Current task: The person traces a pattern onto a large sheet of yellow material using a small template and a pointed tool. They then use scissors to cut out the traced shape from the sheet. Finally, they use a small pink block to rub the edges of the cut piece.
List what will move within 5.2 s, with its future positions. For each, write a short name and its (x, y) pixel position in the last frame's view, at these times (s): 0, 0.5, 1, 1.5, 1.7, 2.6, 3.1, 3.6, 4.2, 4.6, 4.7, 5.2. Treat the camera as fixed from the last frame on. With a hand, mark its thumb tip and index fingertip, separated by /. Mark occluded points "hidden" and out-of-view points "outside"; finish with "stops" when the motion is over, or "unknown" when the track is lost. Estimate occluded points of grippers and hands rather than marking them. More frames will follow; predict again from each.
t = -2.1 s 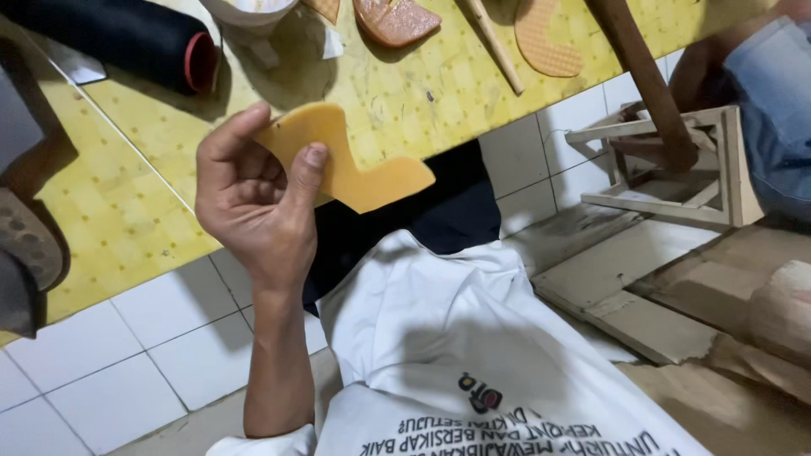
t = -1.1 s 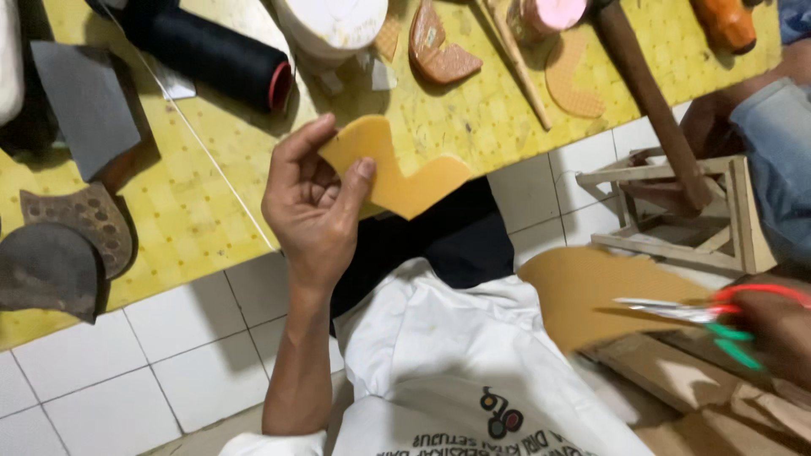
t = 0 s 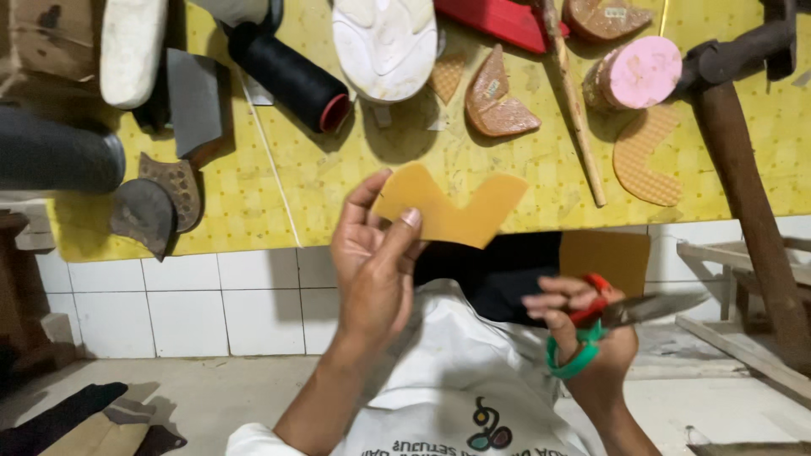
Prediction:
small curved yellow rubber piece: (446, 215) (447, 212) (390, 174) (425, 190) (430, 192) (419, 191) (423, 196) (437, 204) (437, 212) (442, 222) (443, 225) (444, 243)
scissors with red and green handles: (606, 319) (528, 142) (576, 145) (481, 299) (478, 285) (468, 286) (469, 281) (473, 278) (481, 283) (492, 288) (496, 295) (499, 304)
left hand: (416, 223)/(388, 186) (388, 273)/(364, 226) (412, 229)/(396, 182) (438, 232)/(408, 188) (444, 234)/(415, 193) (437, 235)/(407, 194) (440, 241)/(415, 199) (448, 251)/(431, 207) (445, 264)/(432, 220) (445, 274)/(445, 230) (442, 278)/(443, 231) (429, 291)/(449, 257)
right hand: (551, 321)/(573, 313) (467, 188)/(493, 176) (513, 211)/(518, 181) (481, 346)/(452, 324) (483, 332)/(448, 311) (465, 318)/(455, 325) (466, 315)/(450, 317) (469, 306)/(457, 313) (472, 315)/(472, 322) (488, 313)/(475, 319) (483, 320)/(486, 329) (485, 335)/(490, 340)

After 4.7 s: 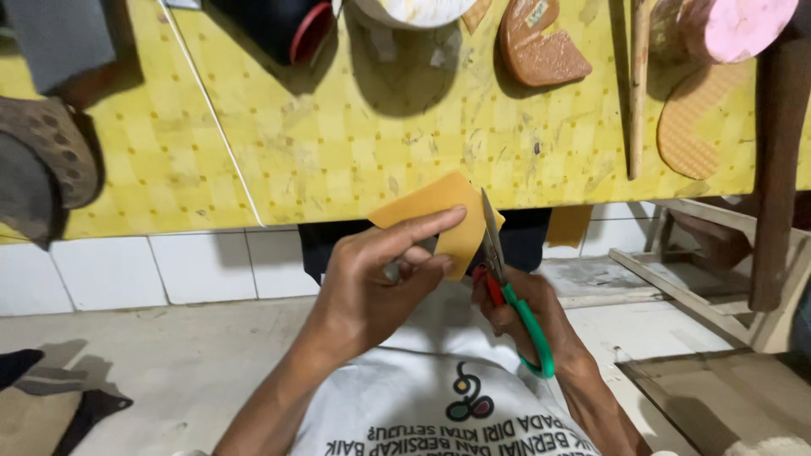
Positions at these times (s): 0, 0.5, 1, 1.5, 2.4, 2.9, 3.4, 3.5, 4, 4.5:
small curved yellow rubber piece: (456, 209) (453, 229) (443, 251) (454, 268) (452, 287) (453, 294) (494, 267) (464, 254) (423, 233) (441, 183)
scissors with red and green handles: (501, 279) (496, 290) (486, 303) (497, 315) (494, 325) (502, 322) outside outside outside hidden
left hand: (454, 275)/(459, 220) (435, 289)/(460, 247) (436, 309)/(457, 265) (434, 325)/(466, 287) (423, 345)/(462, 307) (422, 350)/(461, 314) (457, 326)/(481, 305) (430, 308)/(449, 280) (408, 247)/(398, 242) (430, 207)/(422, 176)
right hand: (491, 313)/(485, 311) (486, 321)/(487, 321) (497, 339)/(485, 329) (516, 337)/(504, 339) (501, 335)/(497, 335) (501, 341)/(502, 339) (680, 290)/(723, 242) outside outside outside

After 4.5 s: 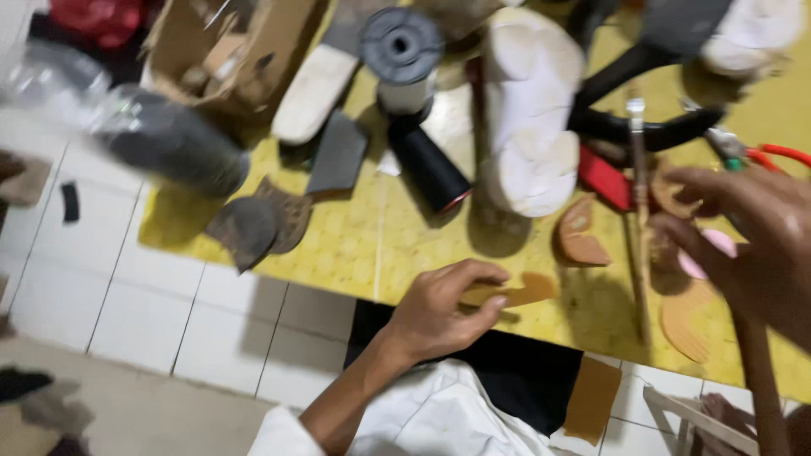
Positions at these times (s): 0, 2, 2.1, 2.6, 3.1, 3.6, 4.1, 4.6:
small curved yellow rubber piece: (513, 291) (509, 279) (513, 276) (506, 255) (508, 320) (512, 364) (521, 355) (524, 352)
folded dark red sandpaper: (476, 95) (451, 96) (445, 101) (491, 51) (638, 333) (557, 334) (598, 341) (573, 350)
left hand: (502, 305)/(503, 284) (482, 284)/(480, 279) (494, 291)/(498, 278) (483, 264)/(481, 253) (515, 282)/(512, 281) (522, 296)/(512, 312) (541, 301)/(529, 324) (545, 306)/(526, 326)
right hand: (655, 225)/(668, 188) (453, 71)/(456, 44) (445, 75)/(447, 51) (513, 103)/(518, 95) (606, 340)/(658, 307) (524, 357)/(549, 328) (572, 344)/(585, 330) (542, 354)/(549, 342)

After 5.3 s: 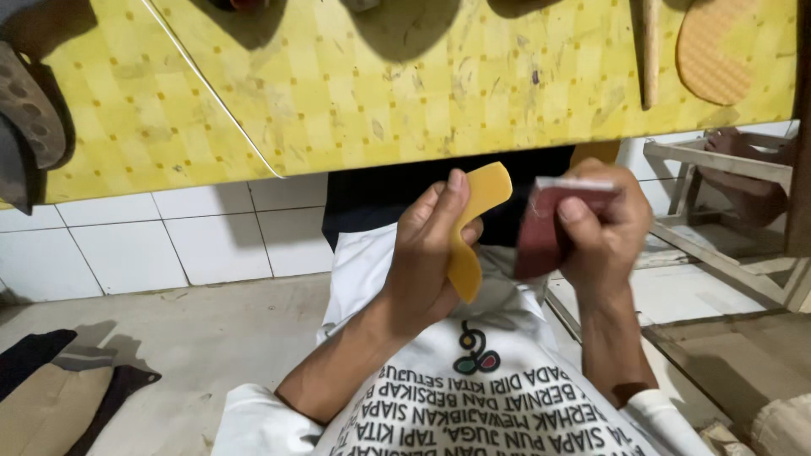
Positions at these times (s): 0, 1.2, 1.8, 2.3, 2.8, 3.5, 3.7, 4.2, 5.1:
small curved yellow rubber piece: (469, 222) (462, 216) (490, 148) (476, 125) (489, 97) (507, 93) (467, 111) (473, 91) (471, 108)
folded dark red sandpaper: (554, 225) (590, 173) (631, 191) (567, 218) (473, 220) (484, 196) (517, 280) (545, 266) (517, 197)
left hand: (465, 181)/(477, 203) (456, 190)/(447, 224) (483, 75)/(461, 145) (475, 57)/(474, 98) (471, 68)/(459, 99) (486, 53)/(468, 110) (460, 45)/(454, 104) (458, 22)/(452, 85) (471, 96)/(456, 147)
right hand: (572, 205)/(579, 198) (591, 150)/(632, 162) (659, 197)/(690, 165) (573, 223)/(549, 204) (485, 237)/(482, 213) (479, 193)/(483, 177) (516, 290)/(520, 265) (514, 284)/(546, 271) (518, 144)/(554, 158)

